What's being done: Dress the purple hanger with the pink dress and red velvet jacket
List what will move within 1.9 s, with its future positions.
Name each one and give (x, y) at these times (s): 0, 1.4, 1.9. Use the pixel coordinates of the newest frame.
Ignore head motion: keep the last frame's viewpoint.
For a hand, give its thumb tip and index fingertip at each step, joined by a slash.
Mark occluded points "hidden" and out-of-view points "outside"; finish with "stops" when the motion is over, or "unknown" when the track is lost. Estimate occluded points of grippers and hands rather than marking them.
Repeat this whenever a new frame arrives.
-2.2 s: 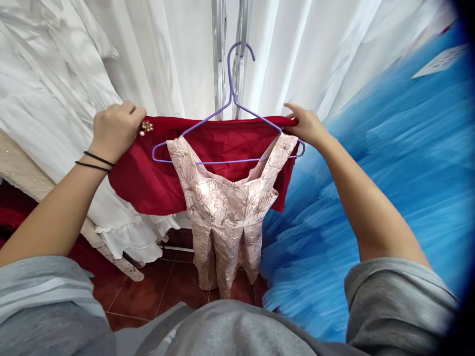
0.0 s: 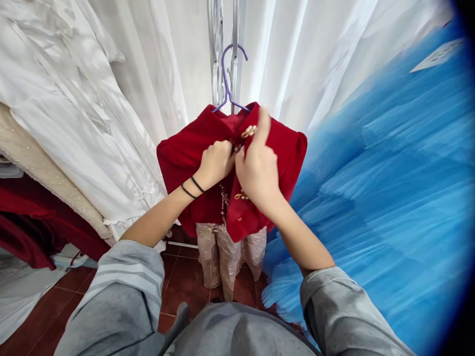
left hand: (236, 149)/(228, 155) (214, 171)/(208, 173) (208, 167)/(201, 173)
right hand: (249, 153)/(267, 109) (257, 221)/(249, 222) (265, 223)/(261, 227)

